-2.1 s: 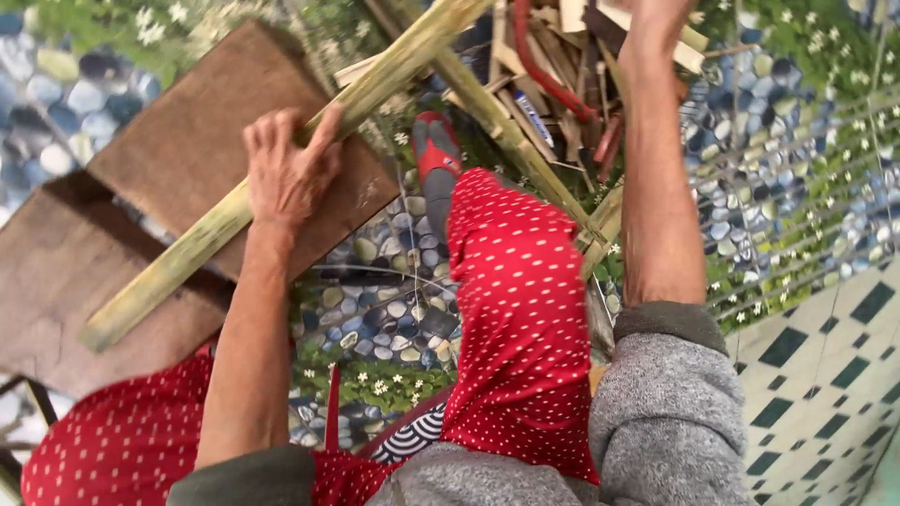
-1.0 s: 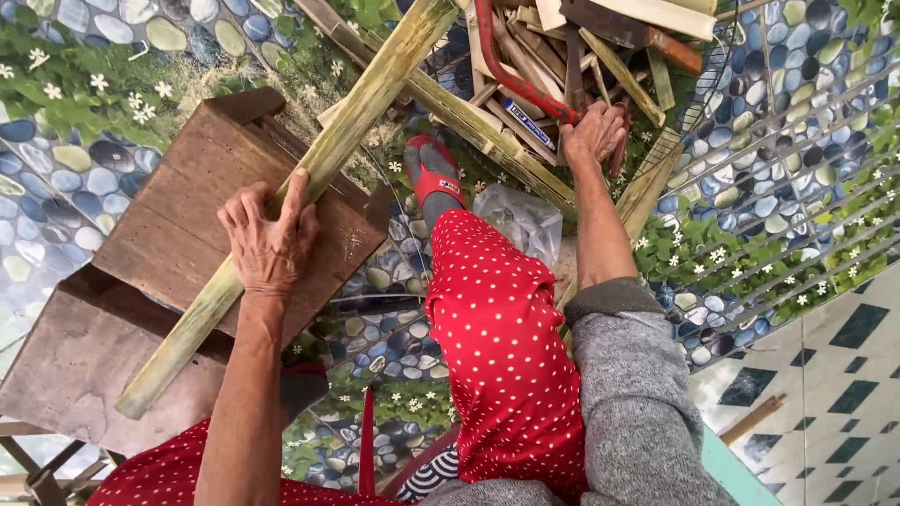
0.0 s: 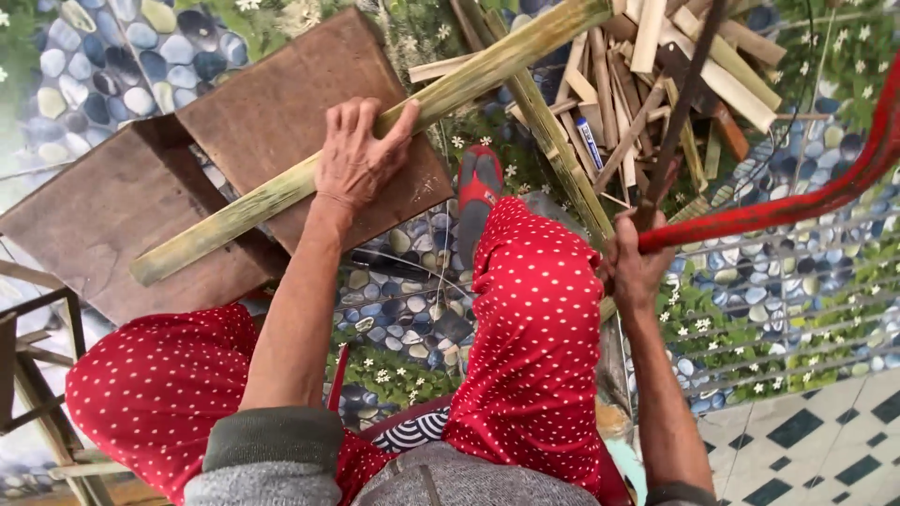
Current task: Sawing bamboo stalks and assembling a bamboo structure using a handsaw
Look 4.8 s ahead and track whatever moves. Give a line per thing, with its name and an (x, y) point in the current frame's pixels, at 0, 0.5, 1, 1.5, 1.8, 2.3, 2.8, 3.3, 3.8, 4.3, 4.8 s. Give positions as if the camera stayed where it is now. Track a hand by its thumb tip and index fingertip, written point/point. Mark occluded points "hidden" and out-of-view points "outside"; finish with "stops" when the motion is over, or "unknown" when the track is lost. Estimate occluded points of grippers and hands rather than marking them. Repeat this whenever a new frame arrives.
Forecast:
long split bamboo strip: (387, 126) (381, 130) (389, 135) (386, 138) (380, 140) (380, 143) (376, 148) (368, 146) stops
red bow saw: (861, 169) (572, 107) (523, 119) (518, 144) (496, 142) (529, 113) (492, 76) (496, 100) (507, 134) (503, 97) (535, 102)
left hand: (399, 132)/(412, 105) (391, 128)/(410, 102) (403, 134)/(430, 97) (404, 135)/(428, 103) (400, 129)/(423, 104) (404, 127)/(418, 101) stops
right hand: (619, 216)/(616, 217) (513, 252)/(518, 256) (509, 275)/(522, 244) (521, 290)/(528, 270) (515, 285)/(528, 272) (505, 269)/(517, 235) (482, 213)/(491, 206) (494, 242)/(506, 223) (523, 289)/(527, 277) (495, 231)/(503, 207) (500, 252)/(506, 234)

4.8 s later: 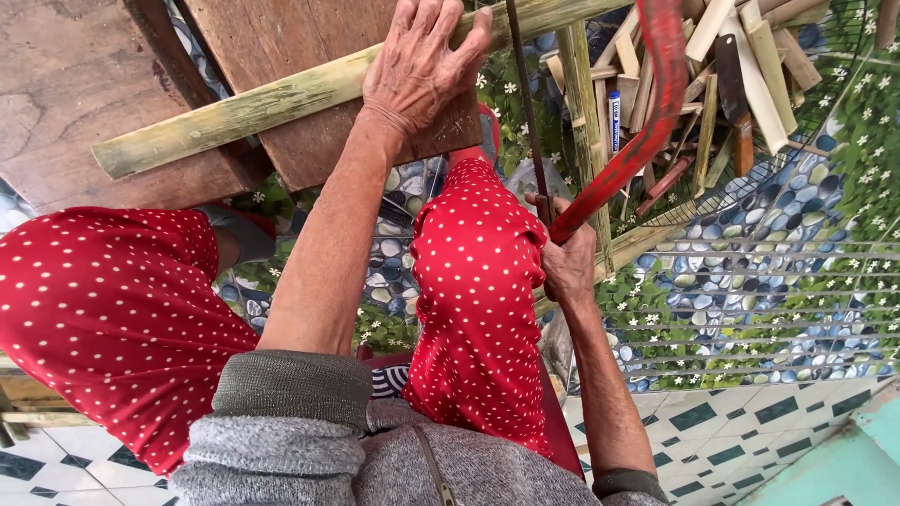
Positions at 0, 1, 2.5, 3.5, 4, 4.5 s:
long split bamboo strip: (408, 59) (408, 71) (392, 76) (386, 83) stops
red bow saw: (667, 63) (616, 64) (603, 18) (577, 84) (595, 78) (599, 58)
left hand: (460, 40)/(483, 17) (439, 72)/(462, 35) (448, 74)/(450, 28) stops
right hand: (526, 220)/(532, 202) (519, 237)/(529, 204) (495, 165)/(503, 187) (496, 240)/(514, 231) (500, 228)/(521, 240) (499, 213)/(520, 223)

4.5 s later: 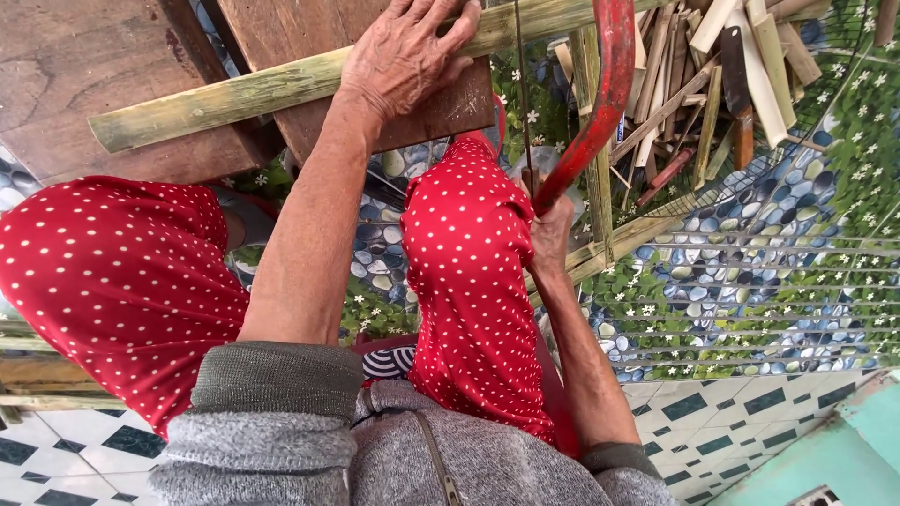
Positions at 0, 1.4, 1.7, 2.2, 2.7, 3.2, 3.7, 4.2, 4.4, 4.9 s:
red bow saw: (616, 42) (634, 4) (625, 23) (600, 65) (601, 61) (610, 29) outside outside (632, 43) (639, 0)
right hand: (510, 197)/(531, 207) (511, 159)/(528, 163) (513, 179)/(537, 156) (528, 240)/(517, 216) (521, 213)/(525, 203) (521, 180)/(531, 197) (513, 152)/(523, 157) (511, 113)/(517, 142) (523, 202)/(546, 168) (511, 147)/(519, 172)

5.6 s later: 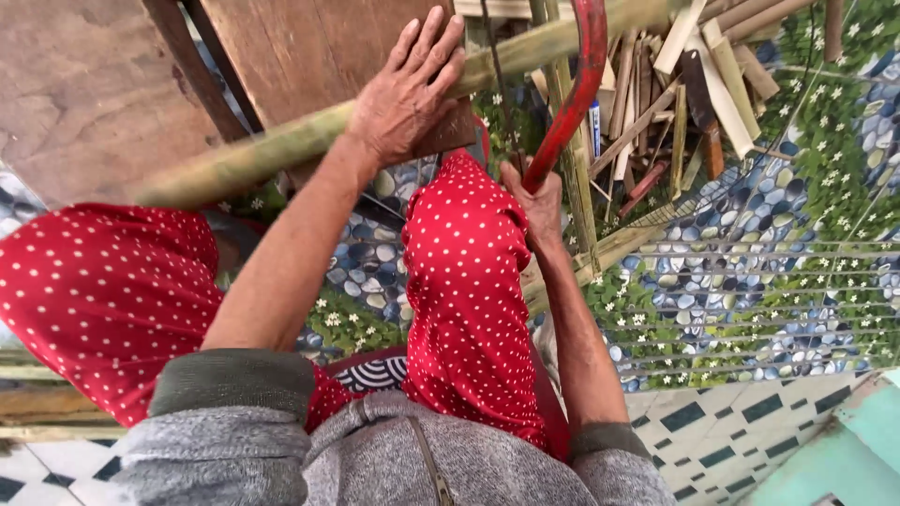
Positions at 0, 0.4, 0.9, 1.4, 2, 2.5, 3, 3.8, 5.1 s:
red bow saw: (592, 35) (612, 55) (575, 90) (584, 101) (580, 104) (603, 93) (607, 42) (590, 47) (597, 45)
left hand: (460, 94)/(465, 50) (464, 113)/(475, 58) (462, 108)/(477, 51) (460, 101)/(471, 45) stops
right hand: (503, 166)/(514, 194) (506, 171)/(524, 199) (511, 229)/(517, 230) (520, 225)/(525, 244) (534, 247)/(531, 252) (520, 223)/(527, 206) (508, 163)/(518, 150) (510, 158)/(514, 126) (513, 168)/(521, 151)

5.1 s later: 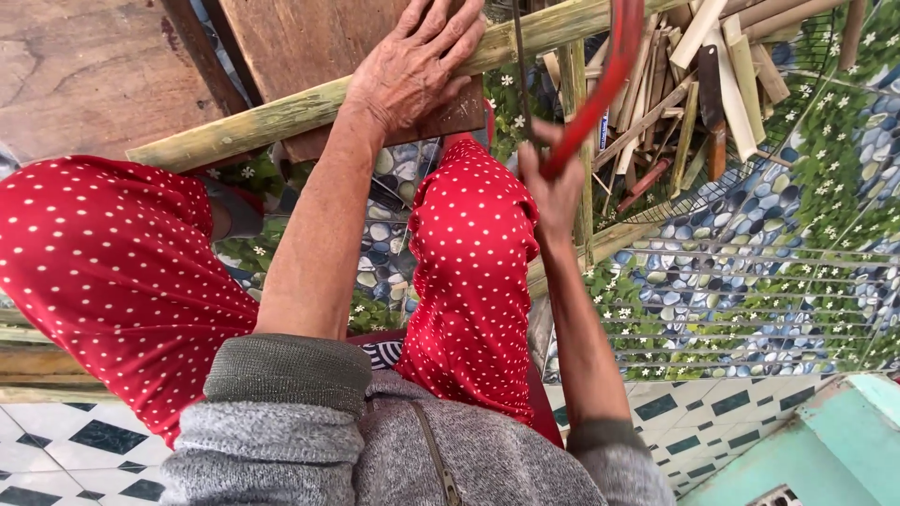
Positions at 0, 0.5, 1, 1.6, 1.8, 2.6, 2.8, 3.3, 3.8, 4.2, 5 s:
red bow saw: (627, 25) (620, 115) (598, 36) (627, 18) (616, 26) (618, 21) (617, 112) (614, 15) (619, 8) (613, 86) (644, 56)
left hand: (468, 76)/(486, 18) (472, 74)/(484, 16) (467, 74)/(481, 18) (467, 71)/(484, 14) (468, 72)/(484, 15) (468, 69)/(484, 9) (471, 62)/(484, 9) (467, 62)/(480, 5) (466, 63)/(482, 6) (467, 57)/(474, 10) (466, 65)/(477, 16)
right hand: (525, 152)/(533, 134) (537, 258)/(544, 238) (516, 120)/(521, 101) (523, 135)/(532, 119) (522, 124)/(528, 109) (519, 161)/(533, 142) (545, 251)/(551, 236) (521, 138)/(529, 125) (515, 108)/(527, 92) (530, 220)/(540, 201) (524, 192)/(536, 176)

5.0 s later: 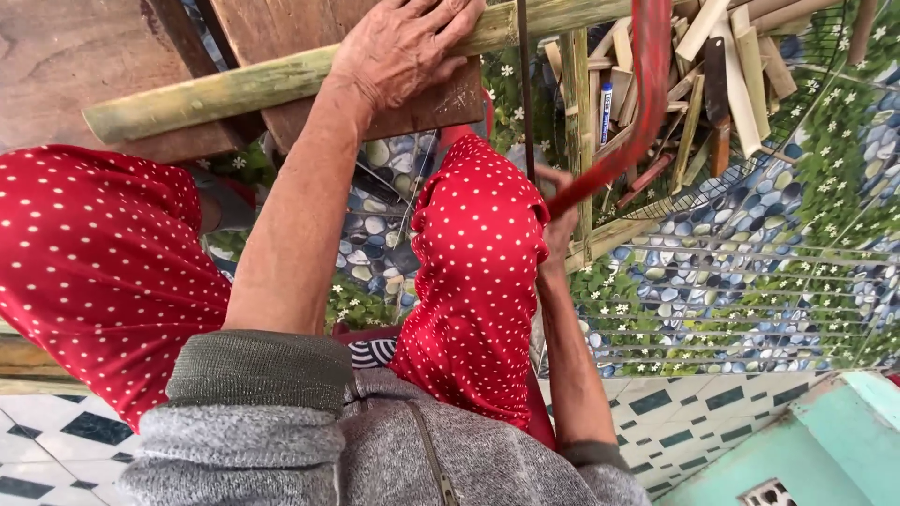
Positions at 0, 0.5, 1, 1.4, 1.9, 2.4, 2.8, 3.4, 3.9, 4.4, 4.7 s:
red bow saw: (652, 49) (634, 15) (632, 87) (624, 11) (646, 42) (641, 84) (603, 6) (626, 53) (642, 76) (594, 0) (638, 96)
left hand: (468, 54)/(480, 2) (470, 57)/(486, 1) (472, 56)/outside (470, 50)/outside (471, 51)/outside (470, 47)/outside (468, 51)/outside (468, 44)/outside stops
right hand: (525, 188)/(537, 171) (514, 122)/(524, 110) (528, 236)/(540, 217) (514, 106)/(526, 91) (535, 177)/(546, 169) (544, 233)/(546, 216) (516, 93)/(529, 78) (537, 198)/(546, 187) (532, 225)/(545, 204) (514, 89)/(526, 74) (540, 242)/(547, 223)

